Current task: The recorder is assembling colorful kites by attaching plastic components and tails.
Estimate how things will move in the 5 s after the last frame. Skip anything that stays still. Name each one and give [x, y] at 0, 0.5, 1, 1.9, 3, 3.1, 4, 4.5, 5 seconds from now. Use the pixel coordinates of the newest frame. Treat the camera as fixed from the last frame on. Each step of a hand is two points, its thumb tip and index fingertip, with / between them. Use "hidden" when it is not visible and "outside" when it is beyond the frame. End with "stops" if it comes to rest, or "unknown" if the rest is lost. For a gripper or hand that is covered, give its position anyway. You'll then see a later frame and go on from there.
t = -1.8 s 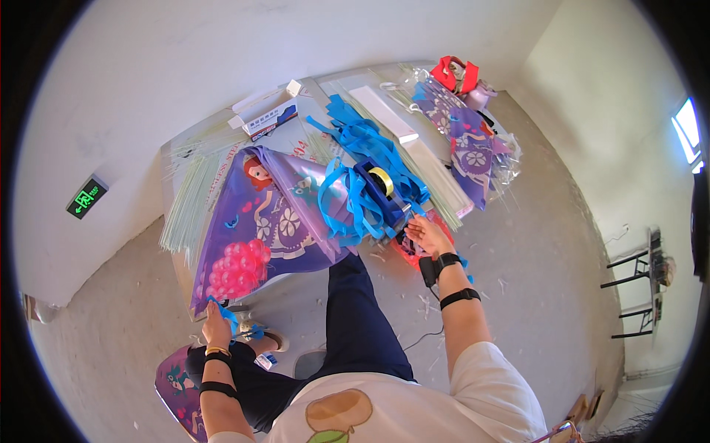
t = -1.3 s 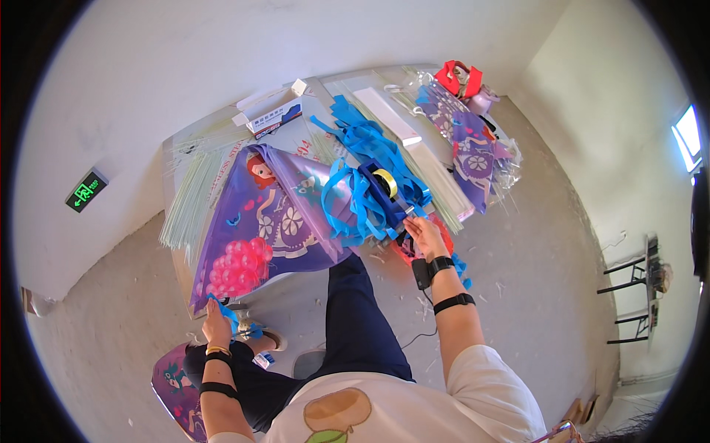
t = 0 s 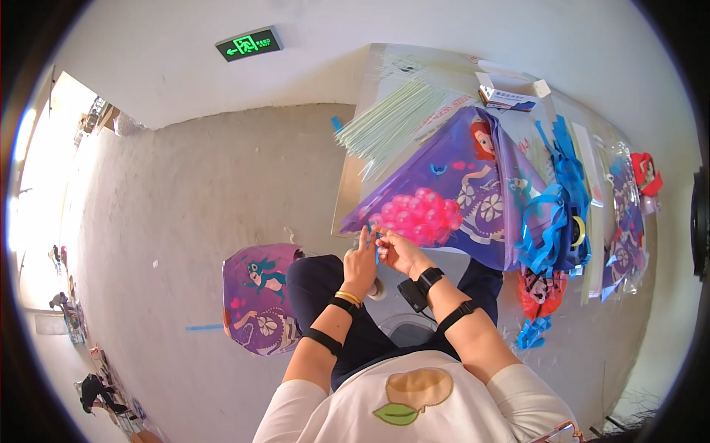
bunch of blue ribbon tails: [375, 250] [375, 252] [376, 252] [376, 251] [376, 251] [376, 251] [362, 248] [355, 243] [356, 245]
left hand: [369, 256]/[371, 233] [369, 256]/[371, 233] [368, 257]/[371, 234] [366, 251]/[369, 233] [365, 250]/[369, 238] [365, 250]/[370, 237] [350, 229]/[348, 232] [350, 222]/[343, 223] [354, 227]/[341, 224]
right hand: [382, 238]/[374, 229] [381, 236]/[373, 228] [383, 234]/[374, 226] [381, 227]/[376, 228] [386, 237]/[374, 221] [386, 237]/[374, 220] [399, 235]/[396, 230] [401, 233]/[397, 231] [397, 229]/[397, 229]

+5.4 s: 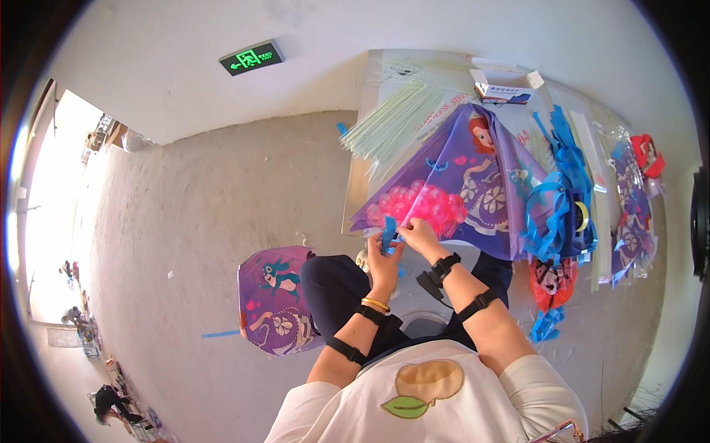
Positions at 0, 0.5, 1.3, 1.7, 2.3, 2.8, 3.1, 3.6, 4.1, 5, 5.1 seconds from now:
bunch of blue ribbon tails: [388, 235] [397, 236] [382, 243] [373, 243] [371, 242] [380, 241] [382, 242] [382, 244] [380, 245] [385, 250] [389, 250]
blue ribbon tail: [403, 252] [434, 279] [418, 262] stops
left hand: [397, 242]/[381, 236] [393, 244]/[401, 244] [387, 248]/[386, 246] [380, 246]/[380, 243] [368, 253]/[363, 244] [369, 253]/[363, 220] stops
right hand: [396, 225]/[406, 231] [444, 240]/[449, 239] [402, 244]/[404, 242] [391, 247]/[393, 247] [374, 223]/[380, 222] [375, 223]/[381, 222] [375, 223]/[381, 223] [382, 223]/[372, 216] [383, 224]/[370, 215] [405, 214]/[395, 206] [441, 214]/[436, 208]

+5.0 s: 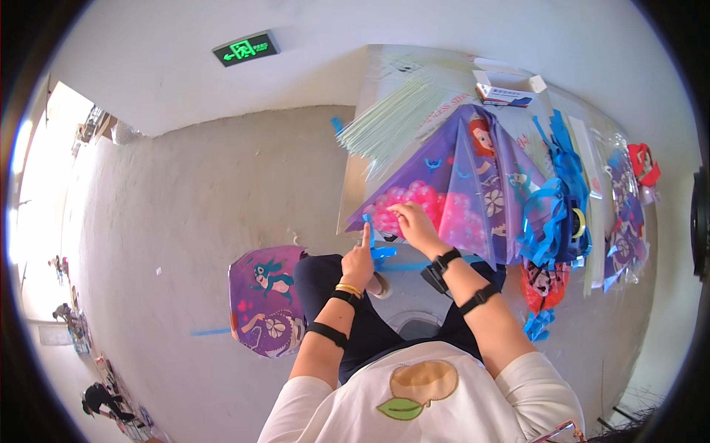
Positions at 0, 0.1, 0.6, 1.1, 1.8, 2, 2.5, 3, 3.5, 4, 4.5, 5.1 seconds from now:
bunch of blue ribbon tails: [380, 253] [385, 252] [369, 250] [365, 246] [361, 247] [360, 246] [359, 245] [363, 244] [362, 250] [378, 251] [382, 254] [383, 253]
left hand: [365, 257]/[364, 224] [365, 256]/[363, 224] [355, 257]/[356, 220] [351, 256]/[352, 218] [348, 258]/[349, 218] [348, 258]/[349, 217] [346, 256]/[348, 217] [349, 256]/[351, 217] [352, 257]/[350, 221] [362, 258]/[360, 225] [368, 260]/[364, 227] [370, 261]/[365, 227]
right hand: [404, 217]/[394, 209] [441, 219]/[435, 212] [576, 252]/[577, 250] [572, 251]/[568, 253] [573, 258]/[571, 260] [571, 259]/[569, 260] [565, 279]/[561, 278] [568, 265]/[566, 261] [553, 269]/[553, 270] [445, 229]/[446, 230] [368, 208]/[368, 208] [367, 209]/[367, 207]

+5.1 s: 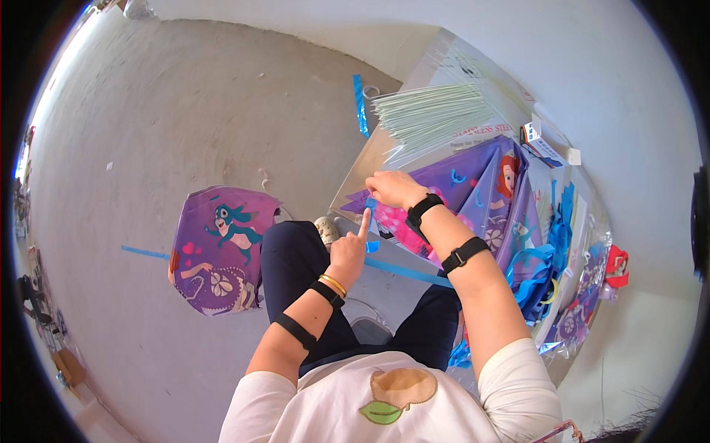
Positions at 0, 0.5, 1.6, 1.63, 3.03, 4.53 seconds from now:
purple princess kite sheet: [449, 188] [449, 188] [450, 190] [452, 189] [462, 223] [462, 223]
bunch of blue ribbon tails: [372, 246] [371, 246] [381, 247] [383, 250] [387, 240] [355, 241]
left hand: [353, 247]/[365, 211] [353, 248]/[364, 211] [364, 248]/[374, 213] [368, 250]/[377, 215] [388, 259]/[388, 255] [344, 238]/[360, 208]
right hand: [376, 193]/[376, 191] [375, 200]/[382, 184] [367, 196]/[368, 193] [371, 197]/[372, 194] [393, 249]/[394, 250] [377, 224]/[372, 209]

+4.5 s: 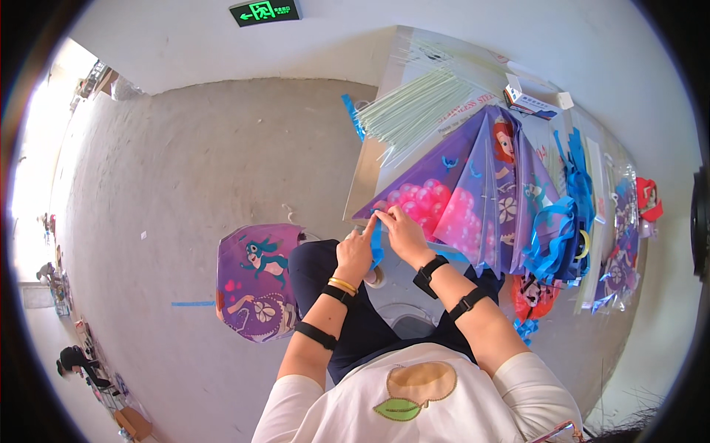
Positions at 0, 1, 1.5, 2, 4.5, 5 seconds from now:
bunch of blue ribbon tails: [376, 246] [378, 248] [367, 253] [361, 249] [379, 247] [384, 249]
left hand: [365, 246]/[372, 216] [363, 245]/[372, 215] [355, 243]/[367, 212] [350, 240]/[362, 209] [365, 248]/[371, 216] [370, 250]/[373, 217]
right hand: [389, 225]/[381, 213] [467, 241]/[466, 239] [574, 272]/[575, 269] [576, 271]/[573, 274] [393, 208]/[391, 205] [379, 203]/[379, 204]

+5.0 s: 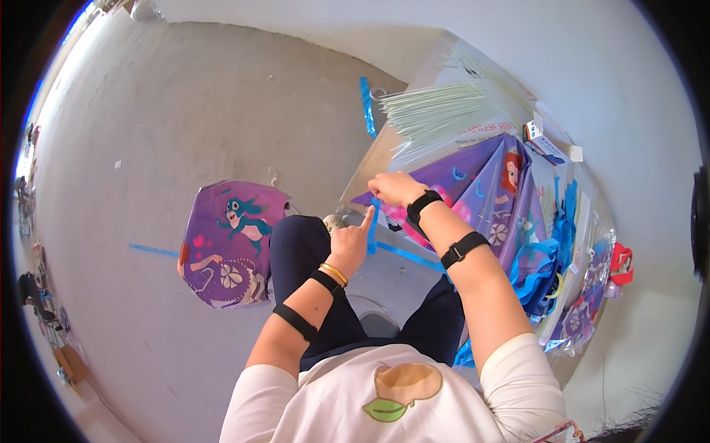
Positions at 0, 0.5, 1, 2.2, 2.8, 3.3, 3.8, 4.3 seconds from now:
purple princess kite sheet: [444, 181] [444, 181] [444, 181] [472, 223] [486, 221] stops
bunch of blue ribbon tails: [372, 241] [372, 244] [371, 245] [373, 277] [387, 241] [410, 245] [420, 242] [408, 230]
left hand: [356, 239]/[369, 206] [358, 239]/[369, 206] [358, 240]/[368, 206] [357, 235]/[369, 231] [374, 228]/[390, 224] [386, 233]/[396, 215] [417, 255]/[421, 254] [408, 249]/[409, 246]
right hand: [379, 194]/[378, 194] [379, 201]/[381, 189] [385, 182]/[386, 177] [467, 284]/[470, 280] [392, 257]/[397, 252] [409, 251]/[410, 248] [429, 248]/[427, 246] [415, 247]/[412, 245]

